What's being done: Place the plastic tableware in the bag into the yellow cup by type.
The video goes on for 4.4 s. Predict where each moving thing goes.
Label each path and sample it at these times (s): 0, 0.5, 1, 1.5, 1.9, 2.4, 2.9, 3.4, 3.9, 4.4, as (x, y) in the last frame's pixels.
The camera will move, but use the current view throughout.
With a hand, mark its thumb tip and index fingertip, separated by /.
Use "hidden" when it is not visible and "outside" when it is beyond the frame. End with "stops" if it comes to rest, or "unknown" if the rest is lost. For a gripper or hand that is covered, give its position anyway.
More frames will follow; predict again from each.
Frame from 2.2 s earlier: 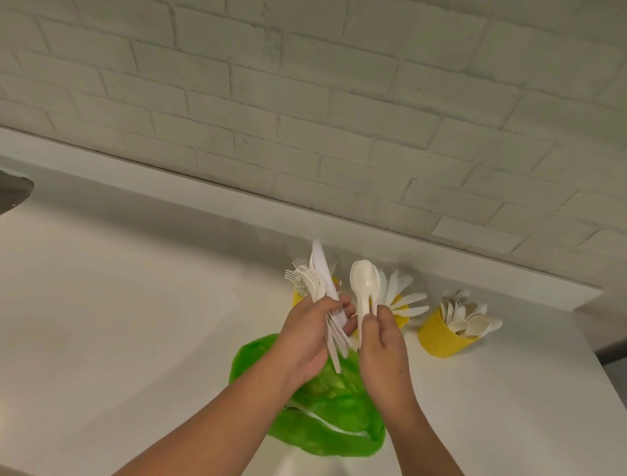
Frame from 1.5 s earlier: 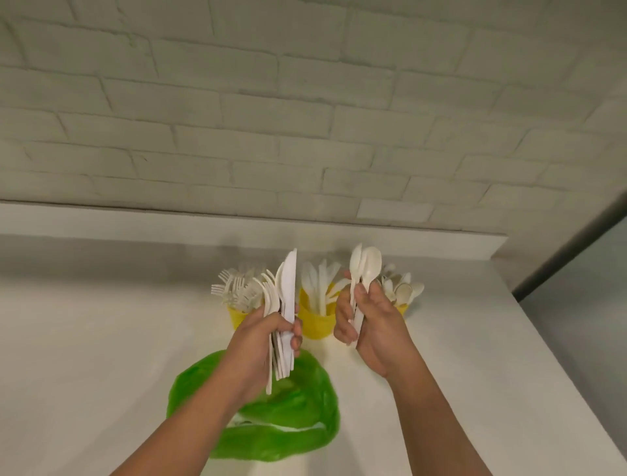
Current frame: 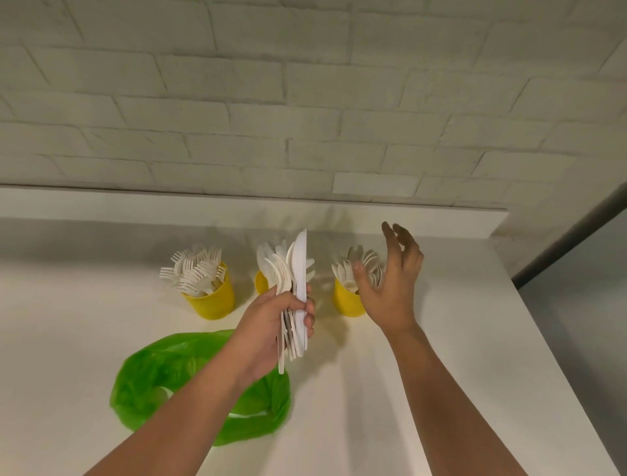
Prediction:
bunch of white plastic forks: (285, 306) (287, 306) (284, 303) (271, 303) (266, 302) (226, 302) (231, 300) (245, 305) (250, 312) (247, 310)
few white plastic knives: (301, 287) (304, 288) (309, 290) (312, 291) (302, 295) (323, 238) (279, 272) hidden hidden hidden
left hand: (307, 309)/(313, 291) (310, 309)/(321, 290) (307, 306)/(318, 296) (291, 305)/(301, 299) (285, 304)/(295, 298) (246, 291)/(256, 286) (250, 289)/(256, 289) (266, 295)/(277, 288) (266, 306)/(285, 295) (259, 300)/(280, 290)
right hand: (358, 257)/(384, 226) (354, 253)/(352, 235) (306, 288)/(305, 292) (315, 284)/(311, 287) (302, 287)/(300, 285) (322, 236)/(322, 235) (284, 261)/(286, 248) (260, 268)/(256, 273) (274, 268)/(260, 264) (275, 263)/(267, 266)

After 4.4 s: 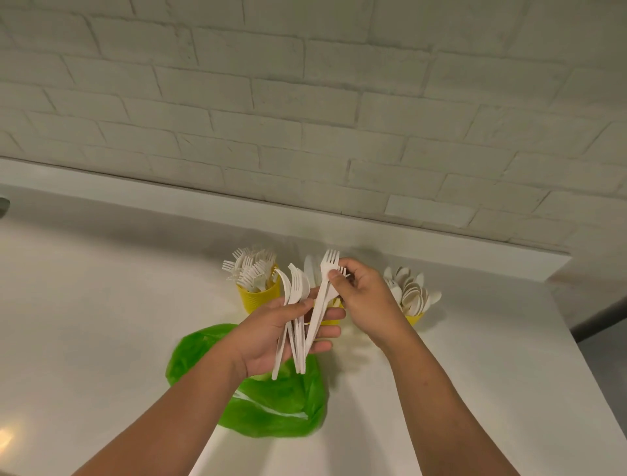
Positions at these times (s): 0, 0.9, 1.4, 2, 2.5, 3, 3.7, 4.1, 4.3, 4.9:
bunch of white plastic forks: (302, 309) (279, 303) (280, 282) (258, 266) (269, 253) (276, 250) (256, 262) hidden hidden hidden
left hand: (315, 302)/(334, 296) (311, 321)/(290, 320) (293, 308)/(293, 299) (270, 290)/(254, 303) (265, 286)/(261, 271) (256, 283)/(255, 258) (251, 287)/(248, 264) (249, 286)/(248, 265) (250, 286)/(249, 265) (222, 292)/(217, 276)
right hand: (332, 270)/(324, 271) (299, 244)/(280, 241) (271, 277)/(272, 273) (251, 249)/(254, 233) (268, 247)/(260, 246) (284, 239)/(283, 248) (249, 252)/(262, 239) (259, 254)/(268, 241) (257, 255)/(269, 242) (291, 282)/(283, 269)

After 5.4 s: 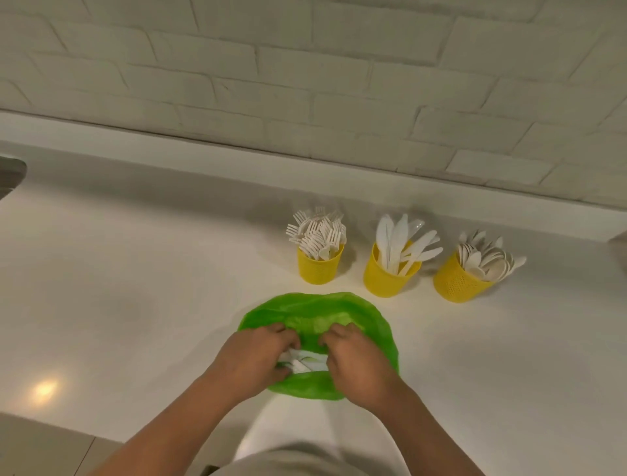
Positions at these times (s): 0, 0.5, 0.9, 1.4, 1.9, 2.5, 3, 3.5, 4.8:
green plastic bag: (317, 339) (314, 343) (316, 346) (323, 350) (321, 348) (320, 347) (320, 349) (315, 354) (312, 369)
bunch of white plastic knives: (308, 362) (308, 362) (308, 362) (321, 376) (311, 373) (312, 363) (311, 367) (338, 350) (361, 298)
pair of white plastic spoons: hidden hidden hidden hidden hidden hidden hidden (351, 350) (364, 261)
left hand: (292, 368)/(298, 346) (285, 380)/(288, 333) (297, 396)/(295, 334) (291, 374)/(295, 324) (302, 395)/(299, 326) (294, 395)/(281, 310) (290, 397)/(281, 314) (289, 399)/(283, 324) (350, 219)/(359, 222)
right hand: (335, 354)/(322, 349) (328, 377)/(332, 357) (357, 380)/(344, 373) (334, 393)/(336, 359) (326, 398)/(327, 357) (326, 375)/(327, 350) (351, 377)/(337, 359) (342, 363)/(332, 356) (326, 280)/(343, 294)

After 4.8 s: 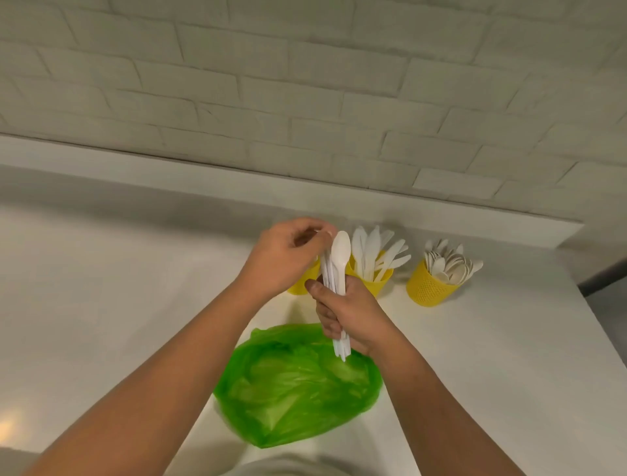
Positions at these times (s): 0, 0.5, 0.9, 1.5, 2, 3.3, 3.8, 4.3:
bunch of white plastic knives: (337, 299) (343, 306) (341, 313) (352, 298) (397, 298) (483, 312) (478, 316) (484, 318)
pair of white plastic spoons: (340, 267) (314, 245) (295, 235) (343, 260) (312, 239) (460, 215) (451, 244) hidden
left hand: (326, 229)/(334, 232) (301, 210)/(309, 198) (280, 187)/(293, 171) (354, 259)/(356, 252) (321, 190)/(334, 201) (469, 224)/(449, 217) (458, 256)/(458, 231) (497, 256)/(502, 268)
right hand: (306, 285)/(322, 297) (313, 308)/(333, 318) (312, 315)/(328, 324) (327, 293)/(345, 309) (382, 272)/(363, 285) (459, 294)/(456, 297) (453, 301)/(457, 306) (457, 307)/(464, 317)

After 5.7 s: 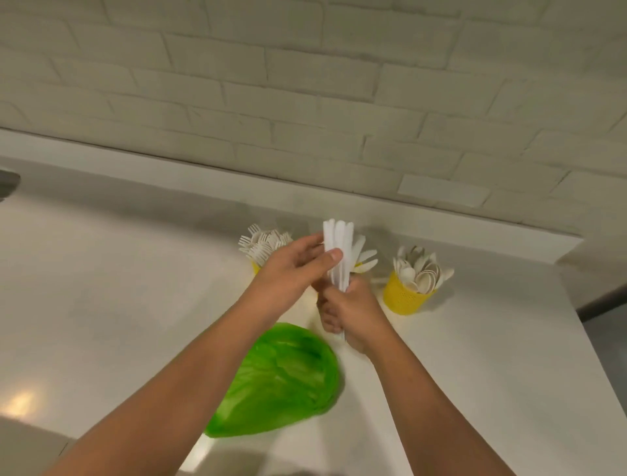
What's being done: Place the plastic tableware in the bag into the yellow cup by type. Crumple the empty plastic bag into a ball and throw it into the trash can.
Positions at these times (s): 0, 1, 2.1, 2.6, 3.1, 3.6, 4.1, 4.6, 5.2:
green plastic bag: (279, 381) (279, 381) (279, 381) (279, 381) (279, 381) (279, 381) (279, 381) (279, 381) (279, 357)
bunch of white plastic knives: (339, 270) (251, 257) (313, 216) (346, 240) (320, 260) (304, 254) (308, 252) stops
left hand: (336, 253)/(335, 240) (254, 213)/(270, 225) (248, 258)/(249, 232) (302, 283)/(315, 269) (298, 284)/(308, 281) (299, 285)/(304, 284) (299, 281)/(305, 281) (257, 325)/(262, 305) (243, 352)/(237, 357)
right hand: (311, 276)/(325, 292) (239, 249)/(227, 251) (286, 208)/(285, 213) (322, 239)/(327, 245) (303, 257)/(314, 244) (300, 242)/(298, 233) (307, 240)/(310, 233) (296, 273)/(295, 265) (271, 340)/(265, 319)

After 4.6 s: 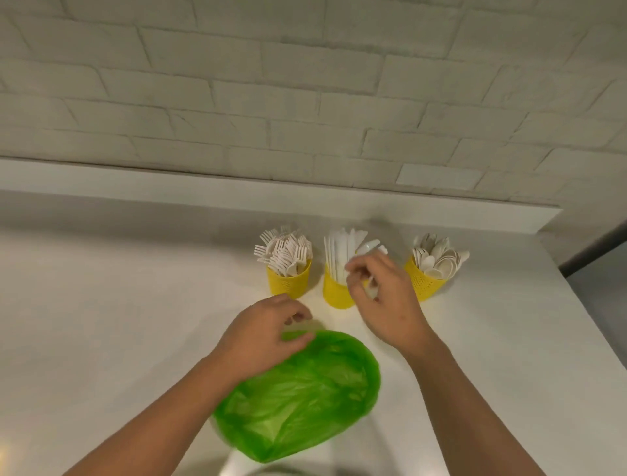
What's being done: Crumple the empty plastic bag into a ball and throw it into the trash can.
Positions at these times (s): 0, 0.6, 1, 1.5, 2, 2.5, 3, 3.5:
green plastic bag: (299, 395) (314, 371) (351, 300) (410, 340) (439, 350) (423, 371) outside outside
left hand: (316, 337)/(311, 315) (297, 366)/(290, 372) (335, 286)/(351, 282) (410, 341)/(412, 329) (448, 378)/(418, 323) (417, 366)/(427, 343) outside outside
right hand: (351, 278)/(347, 270) (333, 350)/(323, 329) (370, 354)/(354, 345) (426, 323)/(412, 309) (441, 383)/(445, 315) (432, 375)/(424, 350) outside outside

